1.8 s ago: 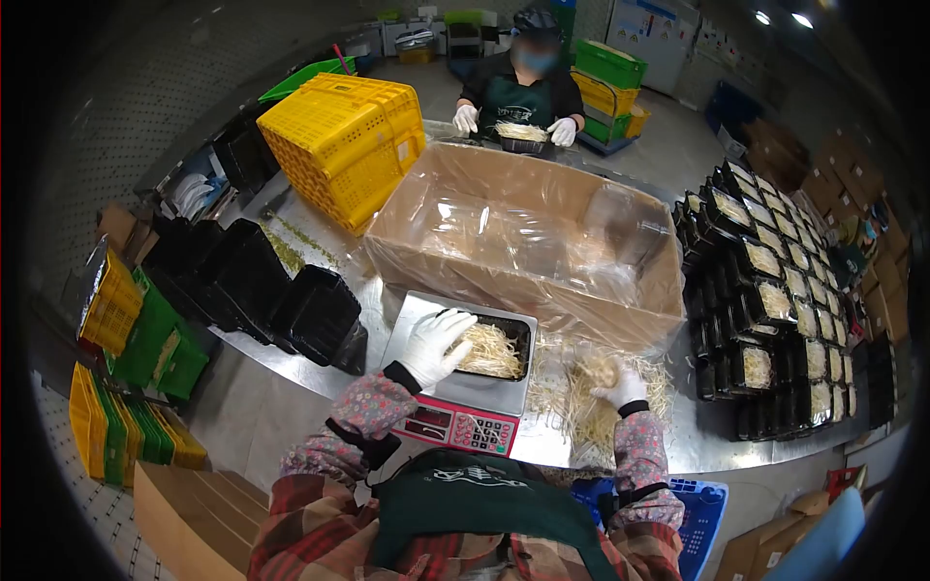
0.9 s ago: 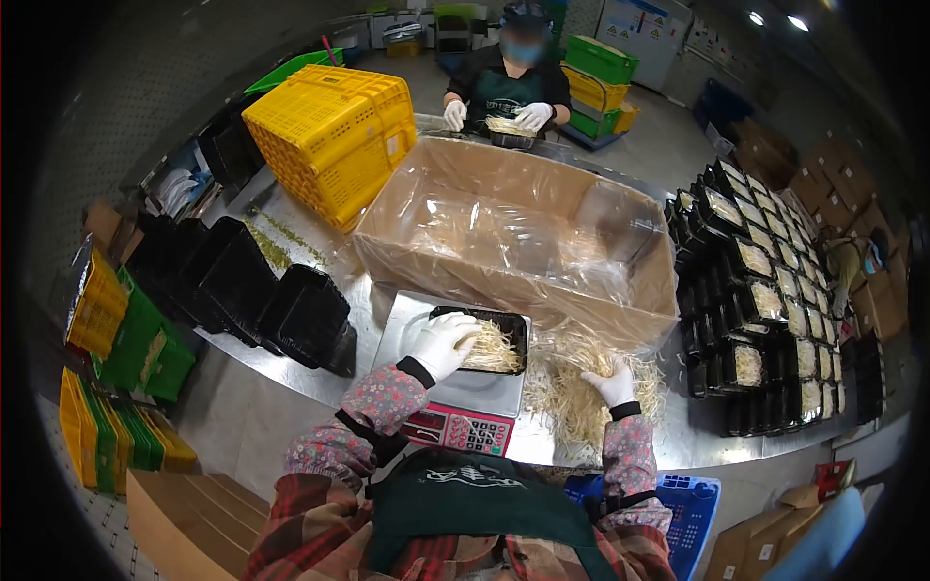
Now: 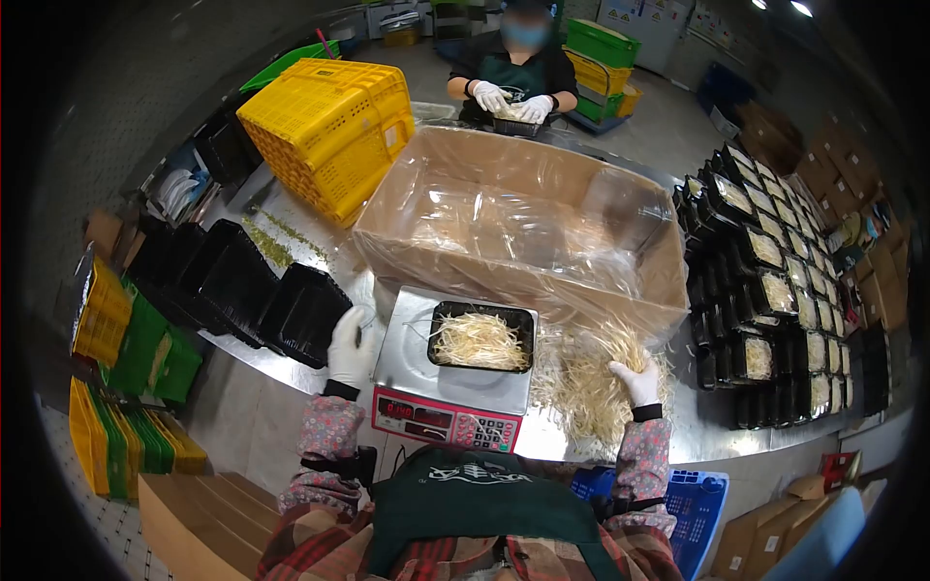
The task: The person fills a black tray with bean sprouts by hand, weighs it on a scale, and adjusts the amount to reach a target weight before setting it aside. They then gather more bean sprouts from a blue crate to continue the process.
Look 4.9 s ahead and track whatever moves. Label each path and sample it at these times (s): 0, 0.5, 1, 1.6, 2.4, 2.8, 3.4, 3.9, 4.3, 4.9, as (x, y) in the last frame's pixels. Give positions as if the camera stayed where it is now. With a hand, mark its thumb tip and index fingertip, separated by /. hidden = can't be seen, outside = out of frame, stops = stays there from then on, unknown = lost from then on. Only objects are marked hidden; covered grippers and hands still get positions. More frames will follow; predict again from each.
handful of bean sprouts: (622, 347) (596, 334) (606, 330) (460, 337) hidden hidden hidden hidden hidden hidden
left hand: (371, 333)/(363, 314) (485, 364)/(482, 331) (439, 349)/(423, 316) (413, 349)/(405, 310) (484, 346)/(471, 311) (505, 350)/(493, 310) (503, 355)/(497, 321) (510, 358)/(501, 318) (394, 309)/(389, 283) (458, 342)/(444, 307)
right hand: (611, 366)/(623, 346) (588, 356)/(601, 324) (598, 353)/(612, 322) (467, 366)/(468, 309) (467, 351)/(470, 313) (490, 379)/(490, 323) (542, 359)/(544, 352) (628, 354)/(630, 360) (622, 377)/(626, 384) (504, 338)/(506, 324)

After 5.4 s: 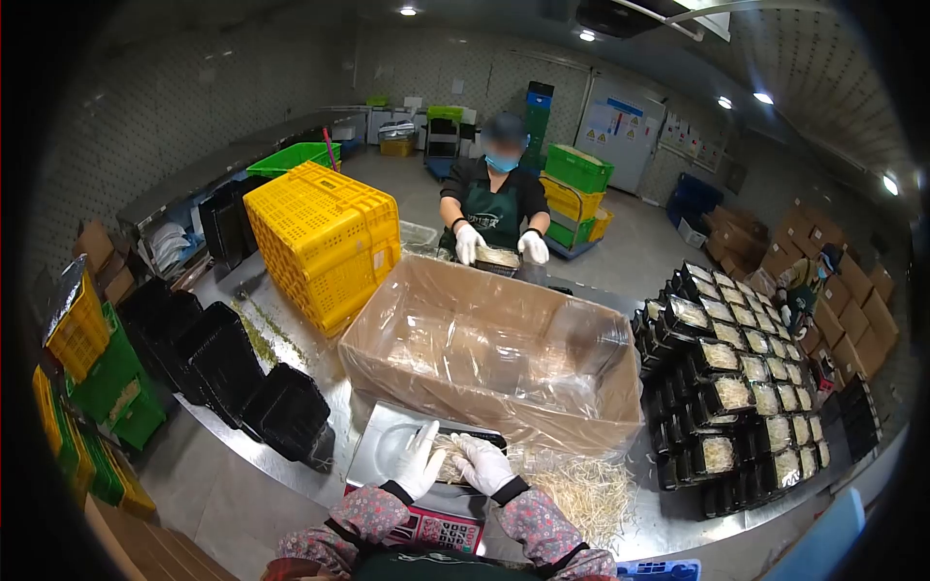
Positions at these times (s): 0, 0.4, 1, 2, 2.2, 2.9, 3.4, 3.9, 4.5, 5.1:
left hand: (442, 456)/(434, 427) (461, 466)/(455, 429) (479, 473)/(480, 437) (443, 455)/(446, 437) (430, 445)/(436, 424) (458, 459)/(464, 429) (427, 488)/(430, 475) (376, 468)/(380, 458) (400, 482)/(394, 462) (359, 449)/(355, 426)
right hand: (456, 460)/(457, 435) (497, 479)/(498, 440) (542, 436)/(544, 433) (473, 452)/(467, 441) (521, 457)/(535, 424) (555, 461)/(554, 459) (478, 490)/(479, 485) (536, 477)/(531, 468) (478, 454)/(471, 438) (552, 469)/(551, 460)

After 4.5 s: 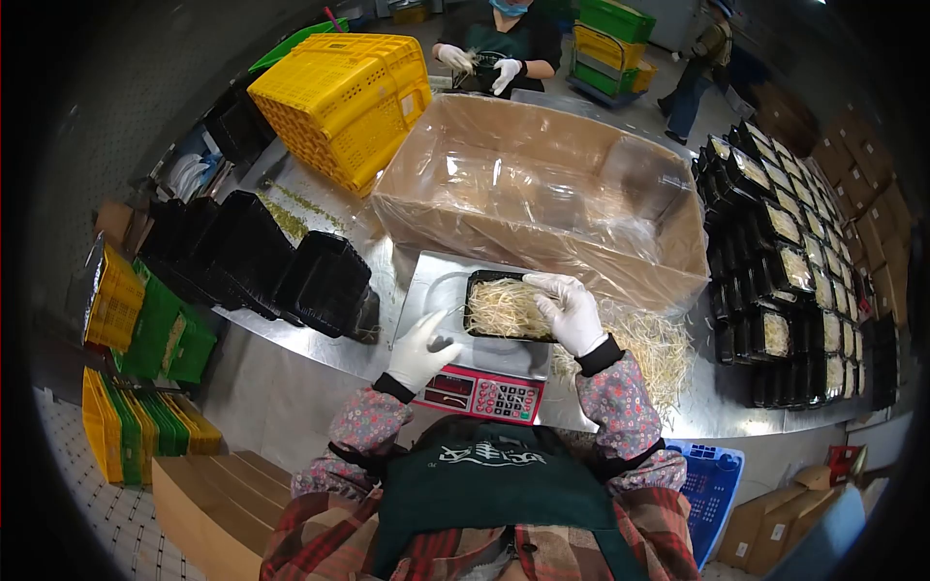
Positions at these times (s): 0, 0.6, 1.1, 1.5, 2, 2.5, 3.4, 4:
left hand: (451, 342)/(443, 318) (403, 308)/(395, 282) (379, 313)/(365, 298) (368, 305)/(351, 283) (485, 317)/(468, 278) (524, 317)/(533, 284) (446, 281)/(451, 262) (429, 275)/(447, 257)
right hand: (540, 301)/(530, 281) (621, 321)/(620, 310) (635, 348)/(633, 338) (638, 354)/(637, 344) (600, 320)/(619, 292) (561, 329)/(587, 291) (564, 285)/(565, 275) (557, 292)/(556, 278)

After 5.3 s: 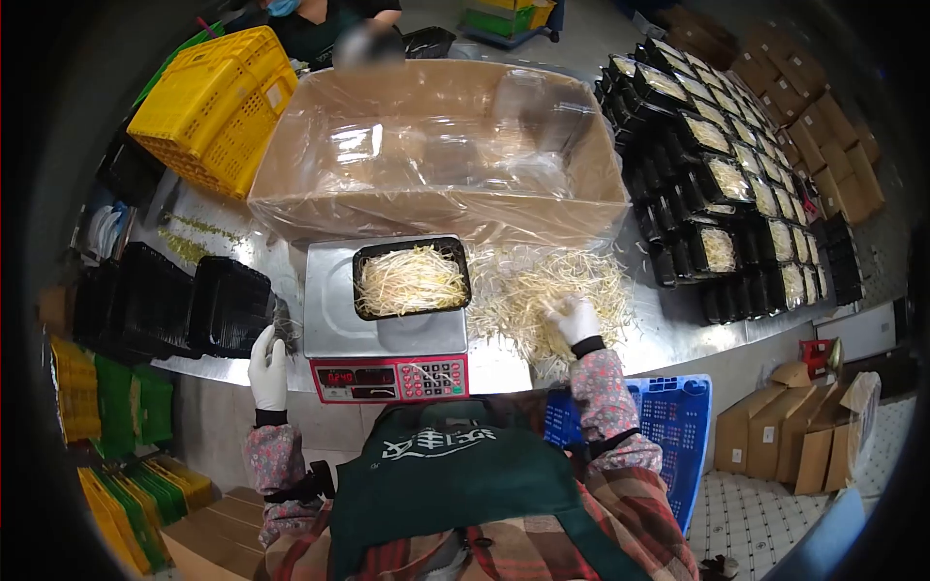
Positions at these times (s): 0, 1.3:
left hand: (278, 343)/(271, 327) (289, 331)/(286, 314)
right hand: (546, 314)/(555, 307) (439, 268)/(432, 227)

